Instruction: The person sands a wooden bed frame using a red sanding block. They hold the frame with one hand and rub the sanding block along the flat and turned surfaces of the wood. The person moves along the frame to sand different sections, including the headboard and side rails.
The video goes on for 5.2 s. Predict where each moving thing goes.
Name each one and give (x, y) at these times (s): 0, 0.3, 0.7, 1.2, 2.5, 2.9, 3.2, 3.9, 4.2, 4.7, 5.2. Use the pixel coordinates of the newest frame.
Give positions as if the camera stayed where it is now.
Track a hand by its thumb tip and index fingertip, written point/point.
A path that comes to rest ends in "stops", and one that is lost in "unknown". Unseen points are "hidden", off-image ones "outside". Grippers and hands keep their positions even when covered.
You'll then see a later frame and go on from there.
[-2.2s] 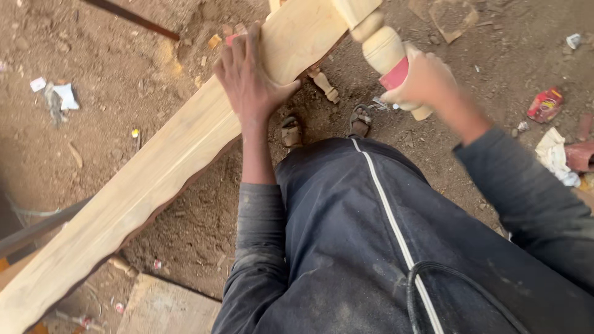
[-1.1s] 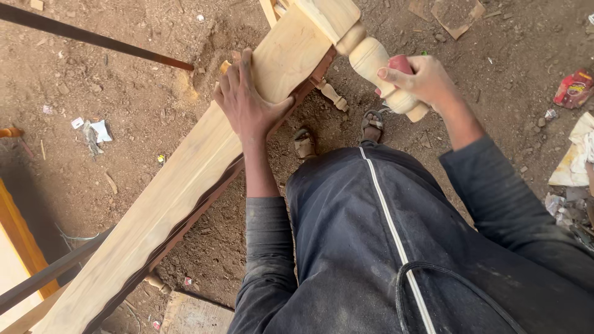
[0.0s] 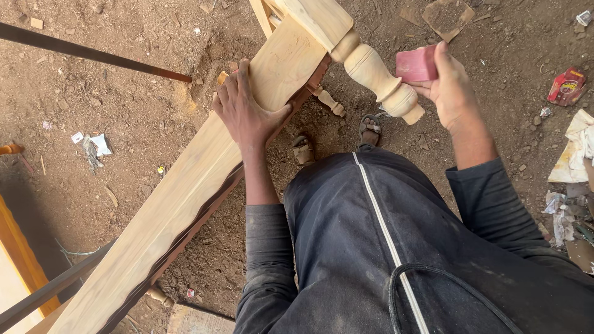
red sanding block: (417, 64) (421, 64) (389, 87) (387, 84) (385, 91) (392, 81) (404, 88) (412, 104) (410, 109) (422, 116) (425, 129)
left hand: (289, 110)/(244, 60) (288, 112)/(244, 63) (291, 111)/(247, 62) (292, 112)/(248, 61) (292, 111)/(247, 61) (292, 110)/(250, 62) (293, 109)/(249, 59) (299, 110)/(256, 60) (298, 110)/(254, 60) (297, 109)/(258, 58) (299, 107)/(260, 56)
right hand: (446, 43)/(420, 50) (445, 45)/(427, 50) (373, 98)/(396, 64) (375, 113)/(391, 88) (377, 111)/(400, 86) (373, 110)/(386, 102) (382, 111)/(381, 103) (396, 130)/(406, 127) (394, 130)/(416, 101) (394, 133)/(424, 89) (409, 137)/(427, 97)

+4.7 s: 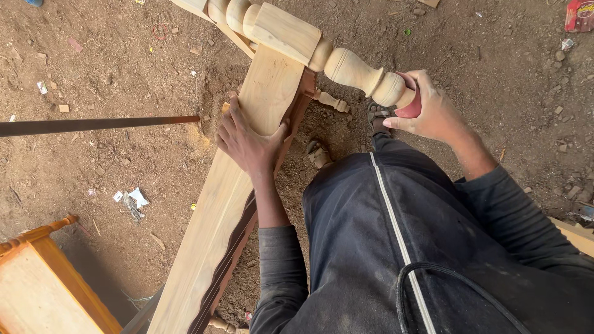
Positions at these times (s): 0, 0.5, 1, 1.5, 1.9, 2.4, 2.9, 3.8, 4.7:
red sanding block: (410, 102) (417, 115) (405, 98) (418, 110) (421, 116) (421, 111) (428, 120) (417, 111) (416, 113)
right hand: (385, 127)/(406, 74) (401, 129)/(413, 80) (386, 116)/(413, 96) (394, 116)/(399, 116) (395, 122)/(405, 116) (397, 121)/(401, 120) (408, 140)/(422, 114) (395, 124)/(398, 121) (405, 122)/(394, 112)

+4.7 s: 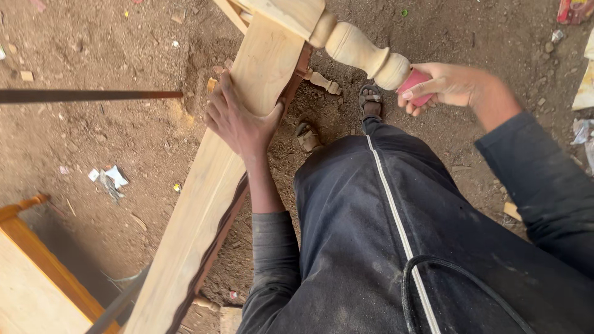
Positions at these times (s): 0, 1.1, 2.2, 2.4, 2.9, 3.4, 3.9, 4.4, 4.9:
red sanding block: (416, 87) (415, 88) (410, 88) (411, 89) (414, 90) (413, 93) (406, 88) (403, 90) (400, 93)
left hand: (278, 108)/(222, 72) (392, 97)/(410, 62) (395, 88)/(409, 56) (394, 93)/(410, 55) (396, 90)/(413, 53) (396, 93)/(410, 62) (392, 94)/(407, 73) (391, 101)/(411, 75) (385, 101)/(415, 66)
right hand: (404, 97)/(392, 87) (427, 73)/(399, 73) (413, 91)/(411, 87) (417, 86)/(414, 83) (407, 88)/(403, 86) (401, 94)/(399, 92) (400, 100)/(404, 82) (389, 112)/(400, 99) (393, 104)/(410, 94)

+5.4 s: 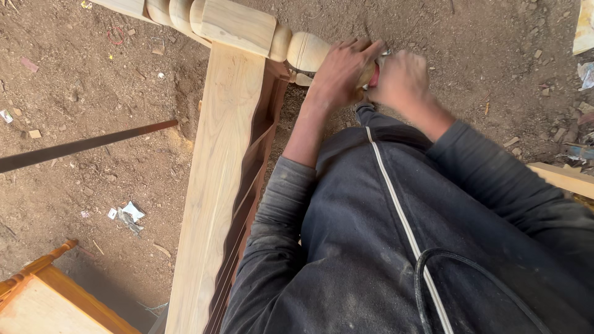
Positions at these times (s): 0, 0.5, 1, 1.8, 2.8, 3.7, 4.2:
red sanding block: (375, 74) (380, 71) (377, 75) (380, 72) (435, 94) (468, 84) (416, 55)
left hand: (360, 95)/(382, 45) (363, 96)/(383, 29) (355, 85)/(379, 34) (367, 98)/(380, 40) (372, 97)/(382, 63) (405, 81)/(381, 68) (393, 58)/(390, 34)
right hand: (367, 92)/(386, 76) (386, 102)/(386, 91) (368, 89)/(376, 74) (384, 102)/(387, 92) (414, 104)/(426, 98) (468, 64)/(473, 72) (407, 50)/(392, 40)

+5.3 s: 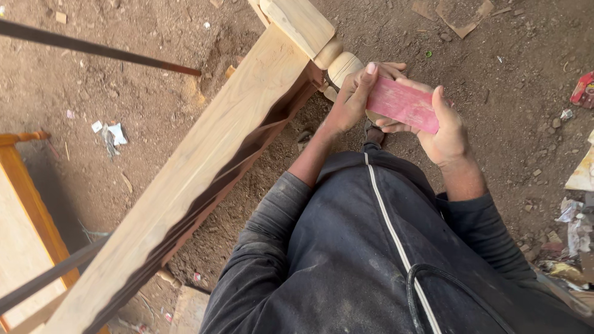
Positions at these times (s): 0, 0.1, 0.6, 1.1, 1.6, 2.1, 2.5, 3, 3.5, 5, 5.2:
red sanding block: (403, 104) (405, 101) (423, 52) (368, 88) (371, 42) outside (336, 7) (339, 25) hidden (318, 16) (326, 24)
left hand: (371, 66)/(400, 80) (368, 66)/(397, 81) (371, 71)/(390, 65) (299, 102)/(302, 96) (270, 135)/(213, 80) (267, 126)/(218, 80) (268, 126)/(217, 82) (267, 126)/(218, 78) (271, 127)/(225, 84) (267, 123)/(221, 80) (268, 126)/(227, 83)
right hand: (444, 87)/(399, 78) (448, 78)/(401, 74) (443, 50)/(429, 41) (368, 112)/(364, 76) (381, 49)/(389, 19) (379, 1)/outside (328, 48)/(349, 5) (324, 41)/outside (339, 15)/outside (301, 24)/outside (303, 35)/outside

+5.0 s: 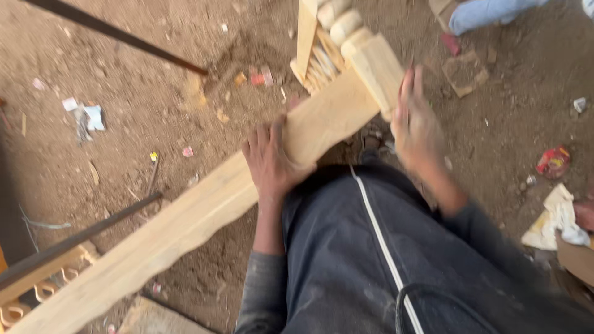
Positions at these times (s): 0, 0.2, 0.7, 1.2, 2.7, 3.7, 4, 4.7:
red sanding block: (407, 88) (398, 89) (401, 89) (433, 40) (381, 92) (382, 98) (389, 94) (384, 92)
left hand: (312, 161)/(281, 113) (311, 164)/(281, 115) (314, 164)/(284, 112) (317, 167)/(285, 113) (375, 155)/(365, 70) (384, 130)/(380, 54) (384, 134)/(381, 58) (367, 102)/(366, 80)
right hand: (391, 92)/(409, 53) (375, 93)/(408, 49) (384, 103)/(413, 54) (429, 69)/(447, 33) (369, 130)/(377, 75) (363, 134)/(394, 85) (376, 122)/(406, 72) (406, 101)/(398, 90)

